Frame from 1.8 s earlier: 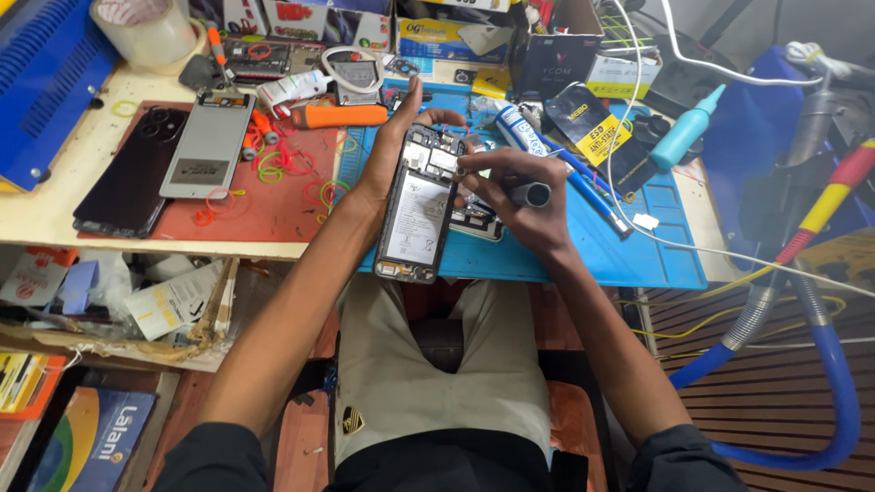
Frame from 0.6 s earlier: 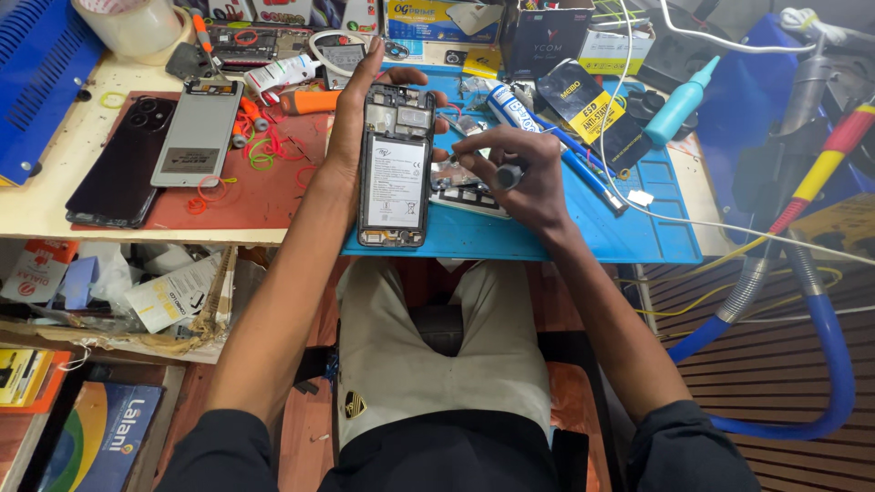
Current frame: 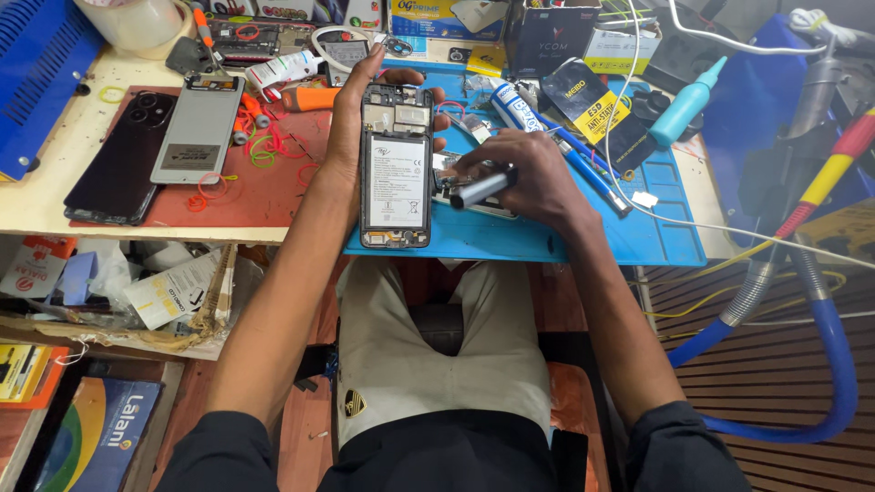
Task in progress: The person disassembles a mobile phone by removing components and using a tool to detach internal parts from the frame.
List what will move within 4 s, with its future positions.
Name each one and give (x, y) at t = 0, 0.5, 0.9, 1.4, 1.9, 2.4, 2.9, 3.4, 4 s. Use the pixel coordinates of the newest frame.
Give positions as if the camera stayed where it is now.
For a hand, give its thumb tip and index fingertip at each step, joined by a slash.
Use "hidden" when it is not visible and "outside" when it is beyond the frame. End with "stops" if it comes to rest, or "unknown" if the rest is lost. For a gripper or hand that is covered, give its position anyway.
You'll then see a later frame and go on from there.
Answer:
opened phone with white battery: (396, 167) (402, 172) (403, 169) (402, 167) (413, 191) stops
grey metal screwdriver: (484, 189) (500, 148) (481, 173) (515, 159) (498, 168) (508, 157) (496, 182) (487, 172) (497, 157)
phone circuit board with copper shield: (462, 173) (462, 173) (466, 161) (471, 145) (468, 142) (475, 132) (480, 122) stops
left hand: (372, 46)/(417, 79) (389, 56)/(426, 92) (380, 53)/(416, 91) (396, 62)/(410, 87) (448, 115)/(431, 120) (461, 118)/(470, 104) (458, 131)/(468, 100) (463, 143)/(471, 103) (466, 148)/(475, 108)
right hand: (484, 181)/(461, 162) (508, 165)/(490, 136) (479, 196)/(466, 161) (489, 166)/(495, 125) (481, 170)/(485, 127) (492, 151)/(495, 112) (475, 159)/(485, 134) (474, 161)/(483, 141) (480, 160)/(487, 144)

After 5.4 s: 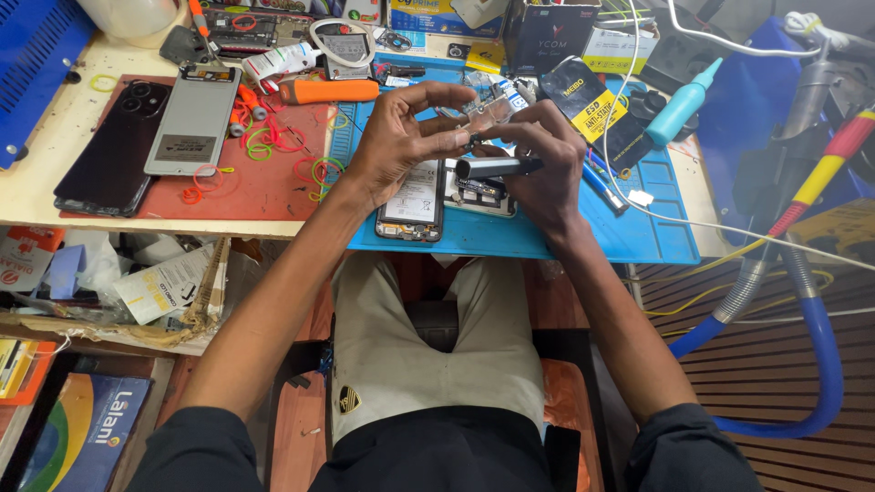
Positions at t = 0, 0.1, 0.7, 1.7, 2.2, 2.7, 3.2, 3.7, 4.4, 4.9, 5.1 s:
grey metal screwdriver: (495, 167) (496, 167) (490, 180) (486, 190) (479, 199) (477, 197) (474, 195) (594, 185) (510, 132) (482, 120) (482, 120)
phone circuit board with copper shield: (487, 116) (488, 116) (486, 119) (476, 127) (478, 128) (478, 134) (479, 132) (486, 110) (464, 97) (448, 95) (439, 99)
left hand: (465, 140)/(469, 96) (464, 144)/(469, 95) (468, 149)/(478, 99) (466, 150)/(476, 105) (468, 153)/(481, 104) (470, 159)/(485, 108) (470, 159)/(488, 110) (461, 146)/(461, 96) (446, 133)/(434, 82) (457, 134)/(445, 73) (460, 135)/(443, 55)
right hand: (479, 152)/(487, 129) (481, 151)/(485, 131) (488, 148)/(489, 134) (490, 153)/(482, 139) (486, 150)/(484, 139) (484, 151)/(486, 139) (484, 150)/(487, 140) (566, 123)/(556, 124) (512, 142)/(521, 127) (479, 154)/(489, 143) (483, 154)/(491, 146)

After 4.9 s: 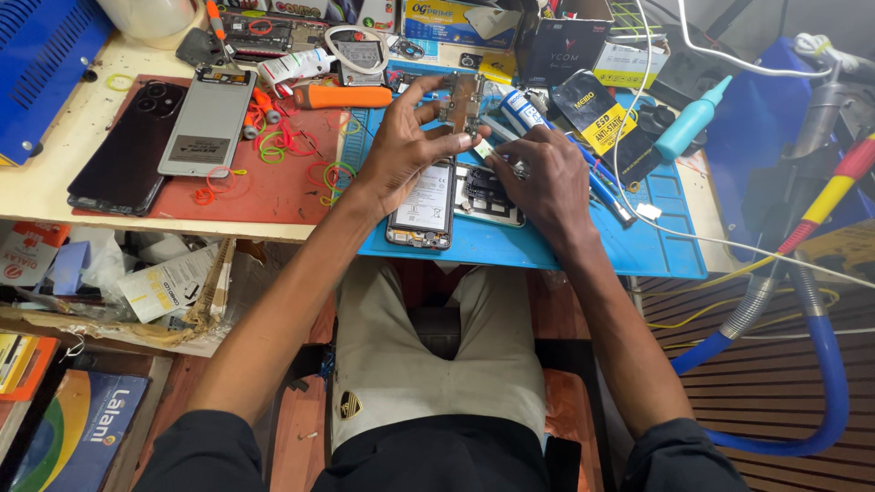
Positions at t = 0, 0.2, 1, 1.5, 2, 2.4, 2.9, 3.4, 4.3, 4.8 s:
phone circuit board with copper shield: (462, 104) (453, 107) (458, 114) (465, 126) (457, 126) (457, 130) (460, 134) (456, 139) (457, 141) (453, 134)
flat metal tweezers with label: (489, 154) (490, 156) (511, 136) (540, 117) (565, 126) (549, 134) (546, 140) (543, 143) (543, 156) (542, 155)
left hand: (470, 143)/(459, 82) (473, 144)/(458, 63) (473, 145)/(463, 79) (479, 151)/(480, 91) (474, 145)/(461, 120) (478, 150)/(461, 126) (478, 152)/(466, 126) (477, 157)/(467, 128) (481, 160)/(476, 136) (479, 156)/(476, 117)
right hand: (490, 162)/(500, 151) (493, 162)/(502, 154) (504, 150)/(515, 128) (525, 129)/(542, 123) (519, 133)/(534, 115) (502, 138)/(518, 120) (498, 142)/(516, 127) (497, 148)/(506, 132) (499, 154)/(508, 142) (498, 151)/(508, 141)

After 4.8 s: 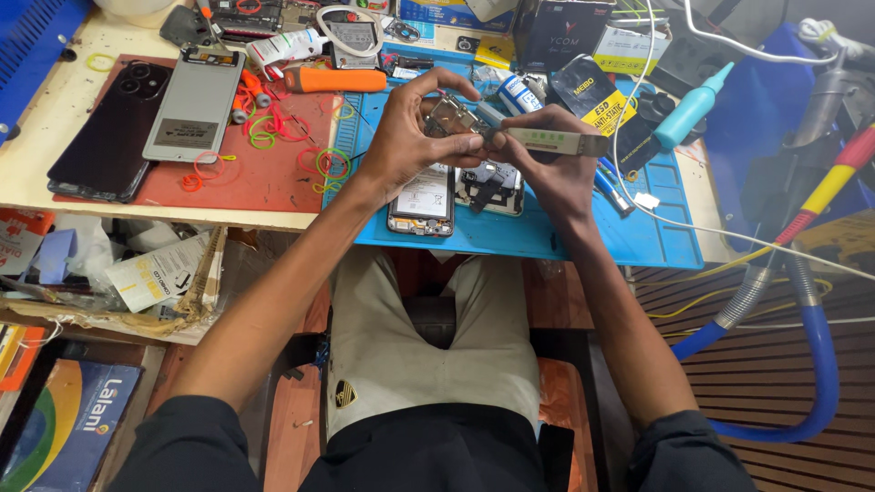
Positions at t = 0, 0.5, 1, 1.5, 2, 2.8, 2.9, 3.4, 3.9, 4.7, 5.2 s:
phone circuit board with copper shield: (453, 119) (458, 123) (459, 129) (458, 126) (461, 107) (478, 122) (479, 123) (483, 131) (478, 125) (483, 116) (485, 118)
flat metal tweezers with label: (545, 141) (553, 141) (527, 142) (540, 138) (545, 137) (510, 144) hidden hidden hidden hidden hidden
left hand: (479, 142)/(476, 101) (483, 147)/(482, 113) (481, 151)/(480, 125) (482, 154)/(481, 118) (477, 142)/(464, 79) (460, 139)/(493, 81) (463, 141)/(489, 80) (467, 132)/(483, 100) (475, 113)/(492, 119) (486, 140)/(487, 141) (485, 149)/(480, 145)
right hand: (499, 137)/(509, 127) (518, 121)/(520, 123) (488, 131)/(495, 130) (503, 124)/(506, 123) (503, 128)/(516, 115) (500, 149)/(506, 136) (498, 148)/(507, 135) (502, 135)/(503, 109) (494, 149)/(504, 104) (492, 140)/(505, 126) (496, 138)/(501, 127)

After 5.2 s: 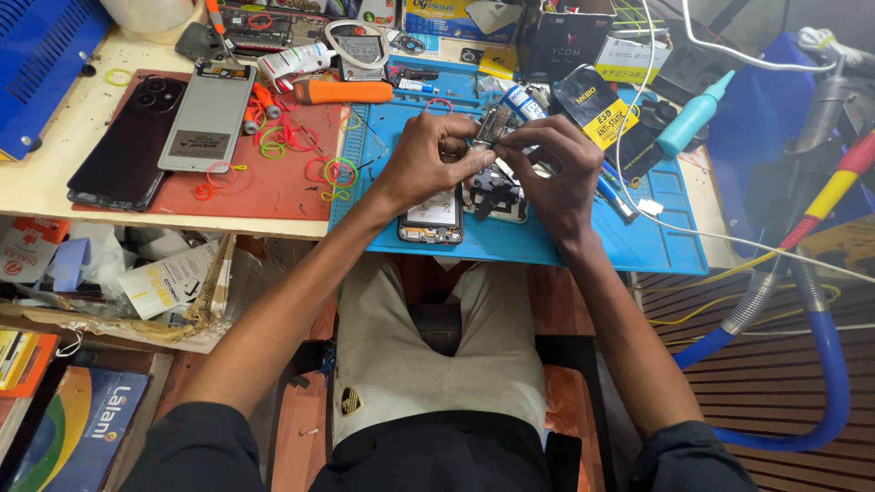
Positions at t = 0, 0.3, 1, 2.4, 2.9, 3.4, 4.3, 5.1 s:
left hand: (491, 158)/(486, 154) (490, 162)/(484, 158) (491, 162)/(478, 165) (491, 158)/(490, 158) (488, 156)/(488, 152) (489, 156)/(491, 152) (489, 154)/(494, 135) (488, 148)/(482, 123)

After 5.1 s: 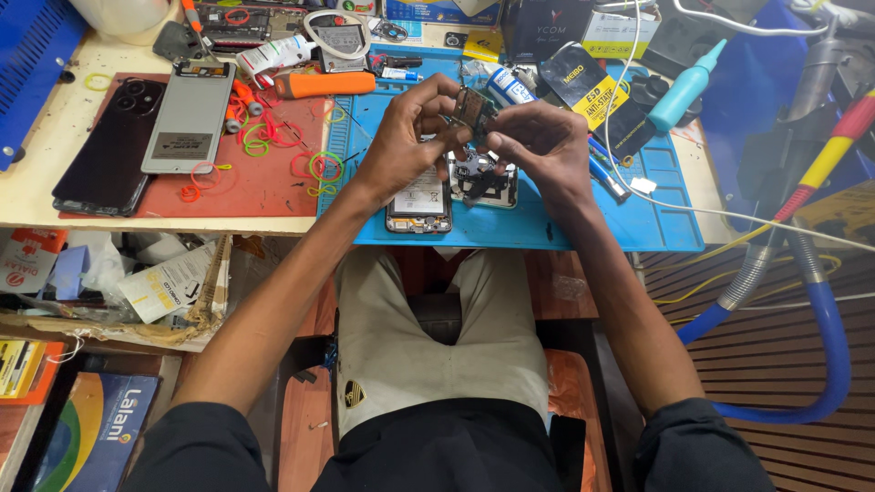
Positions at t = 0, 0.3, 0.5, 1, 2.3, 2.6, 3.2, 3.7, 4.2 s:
phone circuit board with copper shield: (472, 111) (473, 112) (470, 114) (476, 116) (441, 100) (440, 102) (466, 119) stops
left hand: (473, 133)/(466, 108) (470, 126)/(453, 92) (470, 127)/(474, 100) (468, 124)/(485, 92) (421, 86)/(432, 63) (421, 88)/(432, 66) (433, 96)/(461, 85) (440, 103)/(465, 82) (439, 105)/(466, 90)
right hand: (491, 139)/(492, 123) (489, 142)/(492, 125) (487, 146)/(493, 119) (489, 144)/(495, 123) (481, 150)/(477, 138) (480, 159)/(470, 151) (507, 116)/(495, 104) (499, 127)/(494, 107) (500, 126)/(497, 104)

